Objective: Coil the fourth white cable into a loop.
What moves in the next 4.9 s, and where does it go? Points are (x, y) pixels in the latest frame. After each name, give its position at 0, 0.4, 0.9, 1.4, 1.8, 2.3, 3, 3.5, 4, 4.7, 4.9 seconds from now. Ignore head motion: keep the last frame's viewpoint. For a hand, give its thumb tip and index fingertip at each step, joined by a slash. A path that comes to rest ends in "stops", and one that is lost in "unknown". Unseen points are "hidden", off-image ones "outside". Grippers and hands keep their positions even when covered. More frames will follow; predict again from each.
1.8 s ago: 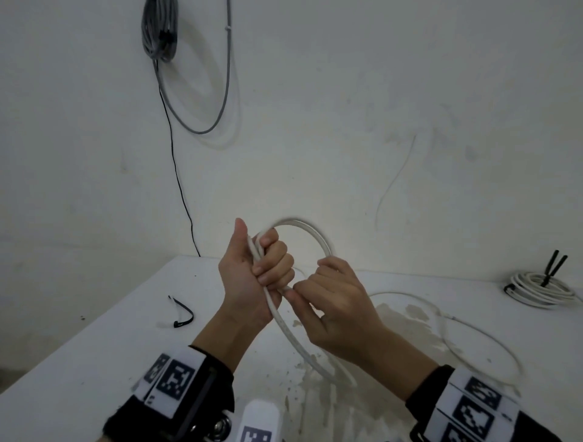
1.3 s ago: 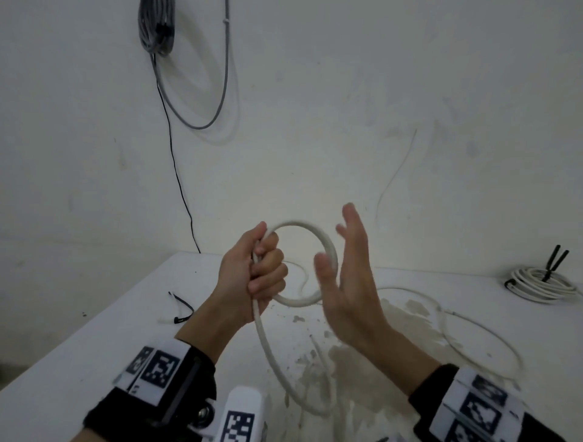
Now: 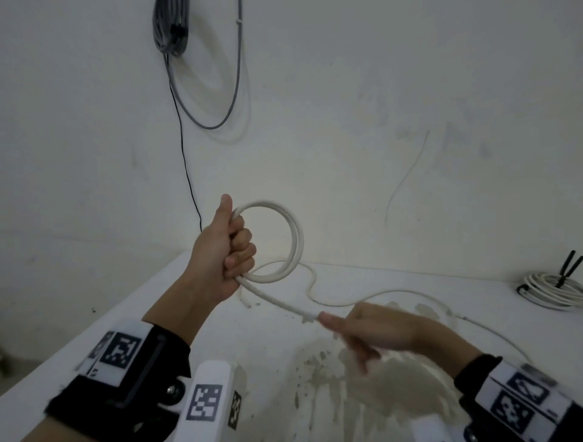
white cable: (265, 244) (324, 268) (291, 256) (263, 240) (304, 286) (308, 281) (325, 264) (334, 253) (329, 272) (328, 308) (328, 303)
left hand: (229, 191)/(228, 230) (321, 254)/(294, 285) (277, 228)/(298, 265) (232, 211)/(243, 224) (295, 242)/(298, 264) (311, 260)/(328, 254) (310, 241)/(329, 246) (311, 233)/(308, 254) (297, 236)/(316, 251) (318, 210)/(336, 266) (323, 208)/(341, 237)
right hand: (315, 319)/(363, 356) (346, 256)/(356, 269) (293, 264)/(280, 253) (293, 283)/(309, 310) (304, 253)/(301, 230) (332, 240)/(323, 238) (359, 220)/(350, 254) (376, 222)/(357, 254) (363, 245)/(345, 257) (339, 251)/(316, 240) (337, 250)/(326, 254)

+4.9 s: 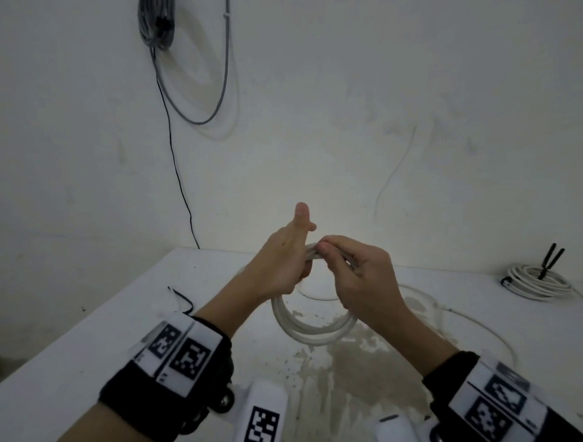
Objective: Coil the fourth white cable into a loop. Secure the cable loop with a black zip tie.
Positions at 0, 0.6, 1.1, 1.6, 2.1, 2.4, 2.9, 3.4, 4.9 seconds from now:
white cable: (313, 295) (278, 311) (119, 346) (155, 334) (245, 288) (327, 315) (318, 315) (307, 319) (302, 310)
black zip tie: (185, 301) (185, 301) (185, 301) (200, 291) (290, 289) (338, 302) (340, 331) (327, 313) (319, 275)
left hand: (307, 202)/(326, 230) (267, 252)/(271, 284) (113, 299)/(102, 322) (146, 300)/(145, 313) (231, 267)/(246, 279) (328, 309)/(314, 321) (329, 302)/(327, 295) (325, 282)/(313, 302) (308, 277)/(304, 288)
right hand: (322, 243)/(311, 247) (287, 250)/(276, 265) (197, 301)/(188, 299) (204, 296)/(204, 298) (302, 280)/(298, 285) (334, 282)/(328, 271) (321, 298)/(303, 298) (320, 299)/(314, 300) (317, 291)/(315, 286)

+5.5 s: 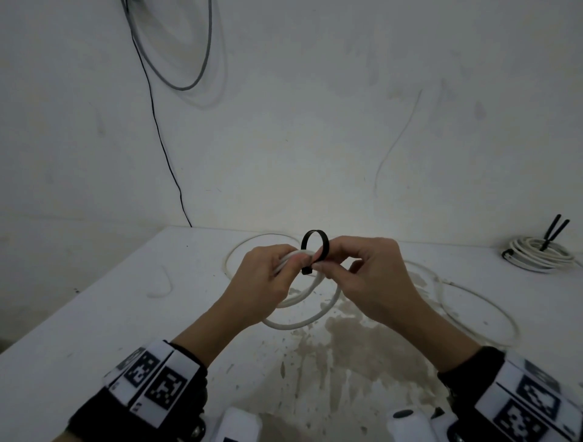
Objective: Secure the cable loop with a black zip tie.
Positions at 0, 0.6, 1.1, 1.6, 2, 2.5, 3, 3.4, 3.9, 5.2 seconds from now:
white cable: (301, 292) (297, 290) (302, 291) (308, 284) (310, 282) (310, 291) (304, 294) (313, 301) (317, 300) (333, 286)
black zip tie: (315, 250) (310, 244) (313, 248) (322, 240) (327, 237) (320, 246) (317, 251) (319, 257) (313, 255) (309, 243)
left hand: (306, 251)/(306, 273) (303, 242)/(295, 269) (306, 240)/(293, 269) (310, 234)/(297, 263) (317, 234)/(312, 267) (313, 238)/(303, 272) (316, 247)/(296, 277) (318, 251)/(298, 282) (306, 250)/(312, 278) (299, 240)/(297, 259)
right hand: (314, 262)/(308, 258) (316, 253)/(315, 253) (317, 261)/(318, 260) (328, 256)/(329, 254) (328, 249)/(328, 243) (325, 256)/(321, 253) (325, 248)/(322, 262) (326, 257)/(325, 266) (325, 248)/(324, 253) (318, 272)/(324, 277)

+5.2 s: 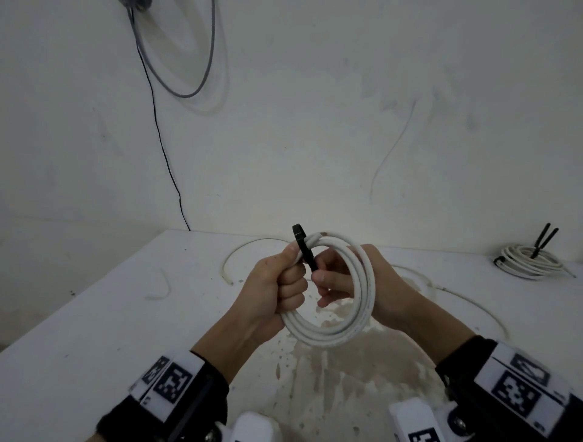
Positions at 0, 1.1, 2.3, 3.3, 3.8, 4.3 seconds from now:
white cable: (327, 289) (334, 311) (296, 254) (311, 276) (294, 234) (312, 236)
black zip tie: (304, 247) (349, 287) (329, 266) (332, 263) (339, 263) (357, 260)
left hand: (295, 244)/(293, 262) (347, 273)/(337, 286) (330, 266)/(317, 265) (339, 255)/(340, 283) (339, 259)/(329, 268) (364, 253)/(347, 265)
right hand: (313, 275)/(318, 280) (337, 265)/(359, 269) (341, 275)/(338, 287) (342, 263)/(355, 283) (350, 265)/(381, 287) (365, 261)/(402, 288)

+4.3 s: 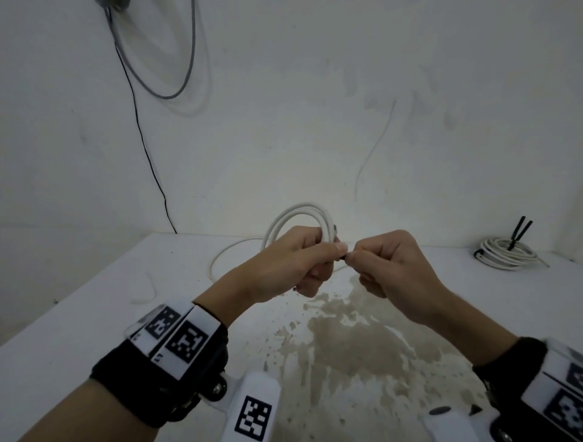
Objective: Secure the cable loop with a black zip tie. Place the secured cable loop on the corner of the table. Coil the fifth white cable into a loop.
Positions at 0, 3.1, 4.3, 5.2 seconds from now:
white cable: (299, 235) (530, 255) stops
black zip tie: (343, 257) (545, 246) stops
white cable: (237, 243) hidden (271, 233) (281, 294)

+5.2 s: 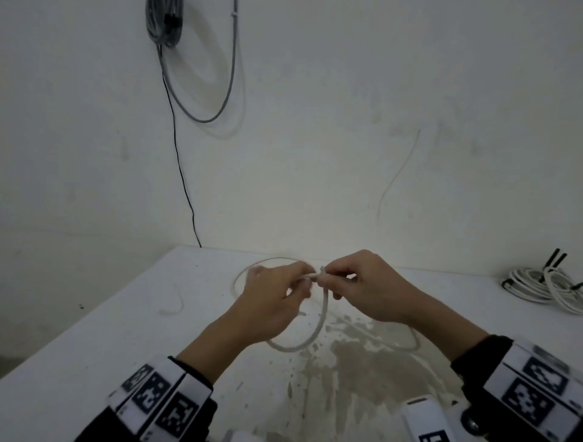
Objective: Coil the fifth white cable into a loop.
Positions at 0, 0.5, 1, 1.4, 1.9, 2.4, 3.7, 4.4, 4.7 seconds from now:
white cable: (314, 314) (323, 320) (331, 288) (335, 323) (279, 239) (267, 245) (325, 275) (299, 263) (275, 258)
left hand: (310, 274)/(320, 280) (316, 263)/(315, 292) (296, 258)/(311, 260) (331, 280)/(332, 308) (236, 206)/(238, 218) (264, 207)/(282, 223) (297, 240)/(289, 262) (256, 217)/(256, 245) (230, 216)/(216, 245)
right hand: (316, 272)/(325, 295) (312, 288)/(313, 274) (340, 247)/(332, 267) (321, 277)/(326, 297) (336, 283)/(355, 296) (317, 278)/(337, 292) (336, 229)/(332, 255) (332, 264)/(316, 271) (375, 260)/(407, 279)

